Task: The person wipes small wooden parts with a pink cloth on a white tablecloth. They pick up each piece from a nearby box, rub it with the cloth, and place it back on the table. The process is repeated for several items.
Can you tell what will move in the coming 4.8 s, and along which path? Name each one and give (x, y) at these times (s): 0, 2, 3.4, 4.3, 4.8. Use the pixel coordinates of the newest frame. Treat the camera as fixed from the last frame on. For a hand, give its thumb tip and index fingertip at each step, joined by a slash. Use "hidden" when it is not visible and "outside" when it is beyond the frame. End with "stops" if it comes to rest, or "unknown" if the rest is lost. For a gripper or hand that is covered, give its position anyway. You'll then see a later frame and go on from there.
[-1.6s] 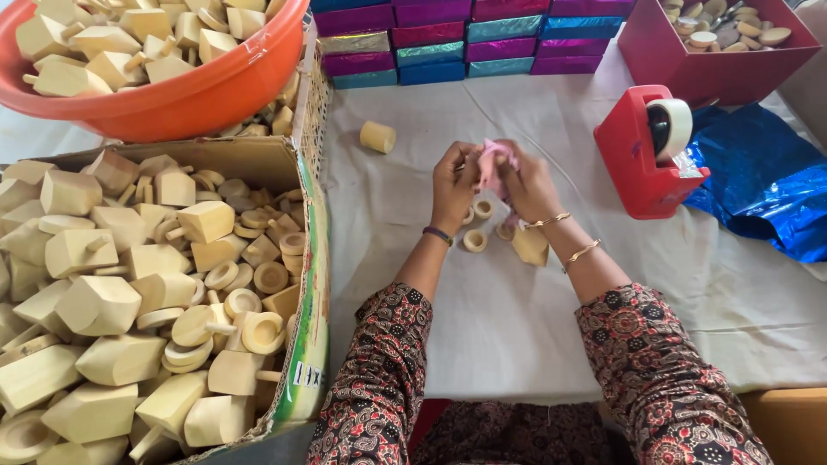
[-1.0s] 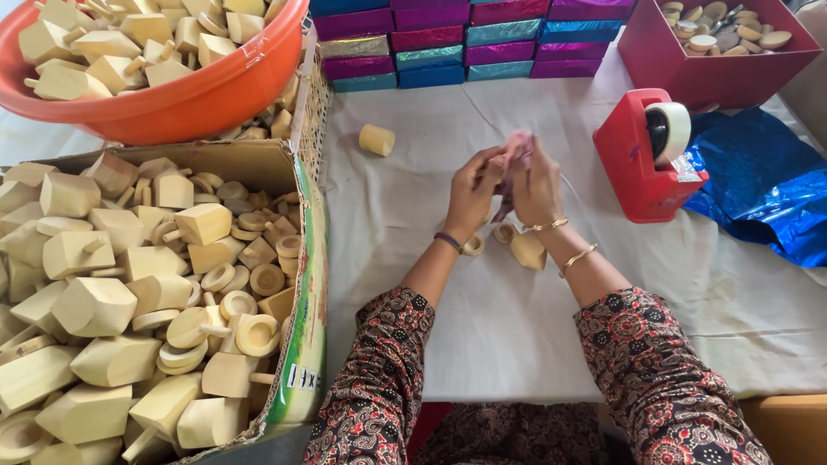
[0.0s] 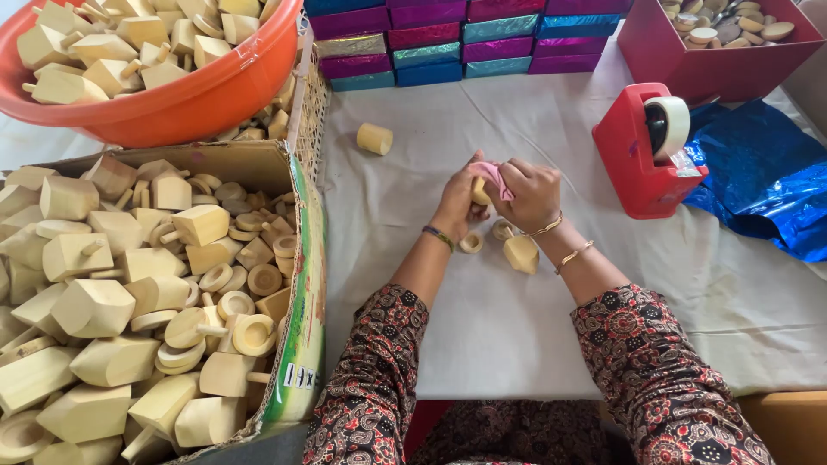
pink cloth: (490, 177) (526, 164) (531, 159) (510, 162) (472, 171)
faceted wooden spinning top: (481, 191) (498, 171) (504, 163) (457, 149) (469, 183)
right hand: (488, 177)/(505, 176) (517, 148)/(515, 153) (528, 144)/(522, 142) (502, 159)/(510, 149) (478, 184)/(479, 153)

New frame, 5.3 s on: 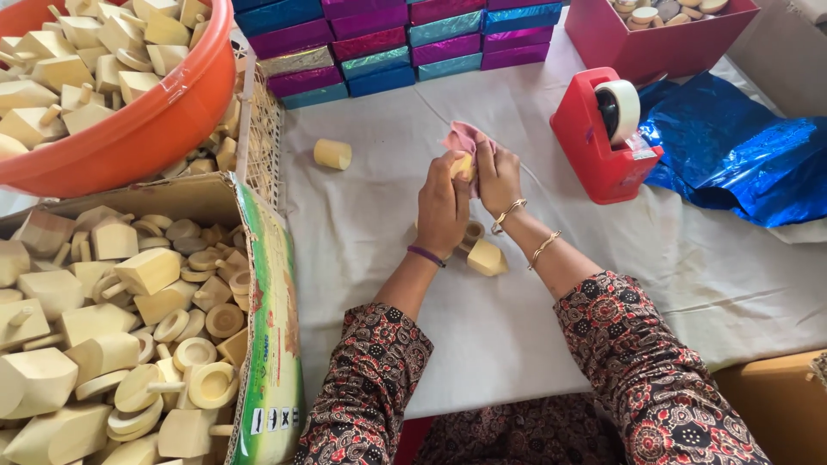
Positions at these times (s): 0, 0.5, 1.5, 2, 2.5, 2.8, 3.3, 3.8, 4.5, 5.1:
pink cloth: (463, 141) (448, 158) (479, 150) (456, 171) (446, 177) (470, 165) (468, 162) (458, 161) (456, 175) (474, 162)
faceted wooden spinning top: (461, 165) hidden hidden (436, 169) (429, 169) (455, 182) (453, 180) (443, 166) (444, 169) (453, 178)
left hand: (462, 171)/(458, 151) (453, 166)/(460, 152) (474, 177)/(475, 161) (422, 157)/(437, 148) (420, 159)/(427, 153) (441, 165)/(451, 170) (441, 160)/(449, 163) (437, 159)/(441, 157) (414, 153)/(443, 157) (440, 153)/(452, 159)
right hand: (479, 133)/(461, 133) (453, 169)/(448, 143) (484, 143)/(475, 146) (460, 169)/(459, 158) (458, 183)/(447, 170) (470, 172)/(461, 157) (469, 172)/(460, 155) (465, 176)/(455, 157) (453, 186)/(444, 164) (464, 174)/(458, 153)

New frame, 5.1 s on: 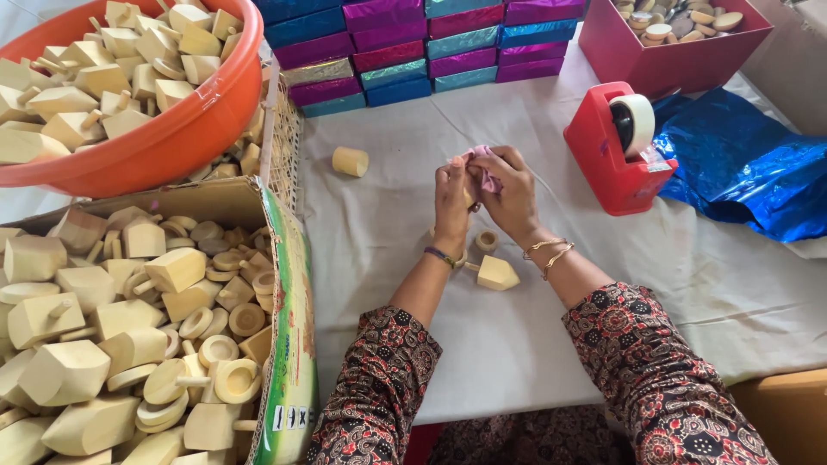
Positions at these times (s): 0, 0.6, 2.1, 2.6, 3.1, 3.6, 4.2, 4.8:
pink cloth: (486, 169) (475, 170) (469, 165) (467, 165) (451, 183) (460, 190) (461, 182) (453, 180)
faceted wooden spinning top: (465, 185) (460, 179) hidden hidden (437, 176) stops
left hand: (452, 160)/(464, 166) (446, 161)/(460, 160) (438, 164)/(452, 162) (438, 164)/(452, 165) (426, 170)/(433, 168) (433, 163)/(431, 167) (424, 162)/(434, 164) (430, 164)/(440, 161)
right hand: (476, 180)/(470, 160) (472, 178)/(467, 160) (473, 176)/(473, 154) (465, 177)/(466, 158) (461, 197)/(447, 174) (457, 200)/(451, 181) (454, 187)/(451, 173) (454, 190)/(450, 178)

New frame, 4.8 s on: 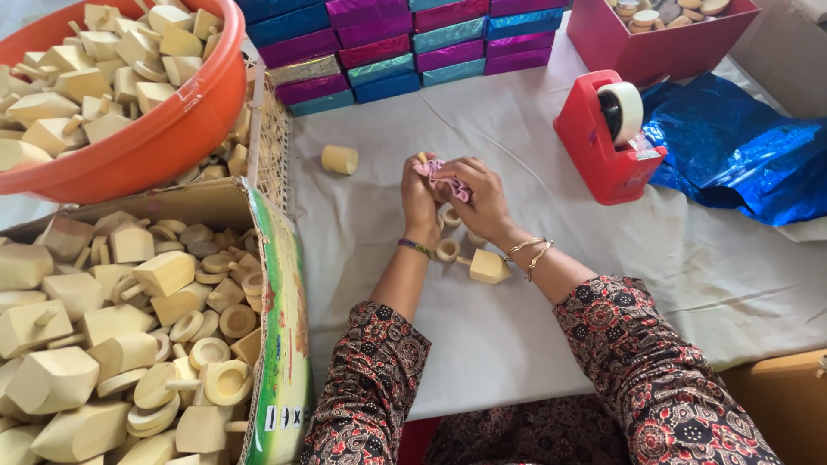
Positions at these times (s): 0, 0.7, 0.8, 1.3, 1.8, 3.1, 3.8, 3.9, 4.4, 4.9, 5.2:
pink cloth: (443, 177) (455, 172) (465, 165) (467, 166) (444, 174) (458, 165) (437, 187) (433, 190) (469, 169) (450, 191) (450, 183)
faceted wooden spinning top: (426, 172) (445, 190) (447, 185) (450, 182) (436, 166) (449, 184) (427, 170) (428, 172) (445, 185) (426, 183) (431, 173)
left hand: (420, 162)/(430, 158) (436, 159)/(445, 166) (452, 155)/(450, 164) (427, 157)/(447, 162) (422, 162)/(436, 156) (433, 165)/(447, 161) (406, 163)/(427, 160) (410, 166)/(428, 165) (444, 161)/(435, 162) (412, 155)/(417, 161) (421, 151)/(427, 157)
right hand: (444, 187)/(439, 175) (456, 182)/(448, 167) (464, 174)/(458, 155) (458, 171)/(455, 161) (445, 186)/(440, 169) (458, 167)/(460, 156) (439, 196)/(437, 179) (441, 200)/(434, 182) (460, 175)/(450, 161) (449, 197)/(446, 194) (454, 186)/(450, 175)

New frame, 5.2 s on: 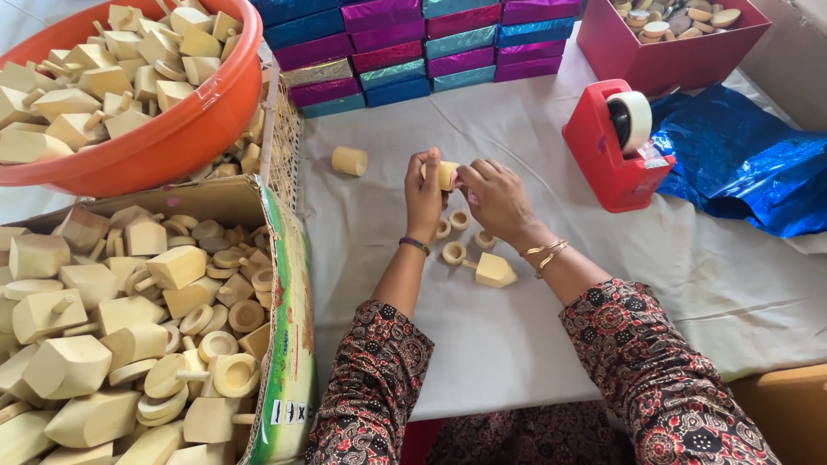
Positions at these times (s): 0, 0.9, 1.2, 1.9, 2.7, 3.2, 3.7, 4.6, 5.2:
pink cloth: (463, 186) (474, 182) (478, 174) (469, 188) (475, 174) (488, 156) (484, 152) (491, 144) (486, 144)
faceted wooden spinning top: (443, 176) (455, 156) (451, 154) (436, 161) (471, 189) (487, 184) (465, 169) (480, 173) (471, 169)
left hand: (433, 154)/(440, 160) (452, 160)/(441, 143) (463, 160)/(457, 146) (452, 156)/(439, 155) (487, 197)/(487, 179) (487, 196)/(487, 167) (473, 165)/(467, 160) (488, 171)/(480, 157) (484, 170)/(448, 139)
right hand: (467, 189)/(462, 178) (474, 162)/(465, 167) (476, 172)/(474, 167) (464, 186)/(458, 167) (477, 170)/(475, 163) (495, 149)/(483, 171) (482, 159)/(486, 154) (499, 144)/(484, 168) (496, 143)/(474, 170)

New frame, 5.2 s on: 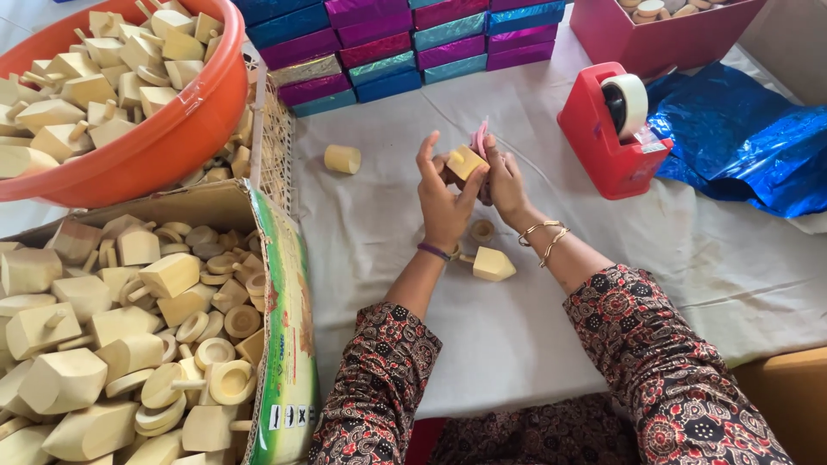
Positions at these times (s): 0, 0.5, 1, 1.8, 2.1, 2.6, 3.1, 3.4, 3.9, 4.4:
pink cloth: (481, 138) (481, 145) (466, 154) (489, 154) (495, 147) (490, 150) (485, 153) (493, 151) (508, 146) (505, 148)
faceted wooden spinning top: (465, 164) (461, 171) (462, 184) (471, 179) (478, 173) (475, 178) (477, 187) (478, 176) (487, 170) (488, 172)
left hand: (479, 165)/(441, 134) (457, 155)/(453, 151) (455, 156)/(462, 162) (483, 169)/(476, 168) (482, 172)/(473, 159) (485, 173)/(475, 155) (479, 168)/(477, 168) (499, 178)/(474, 155) (493, 177)/(487, 151) (486, 169)/(484, 155)
right hand: (490, 137)/(469, 164) (485, 144)/(486, 141) (471, 164)/(469, 158) (486, 149)/(485, 164) (494, 140)/(492, 156) (491, 145)/(488, 152) (491, 144)/(490, 158) (496, 140)/(495, 159) (507, 134)/(501, 154) (511, 132)/(505, 153)

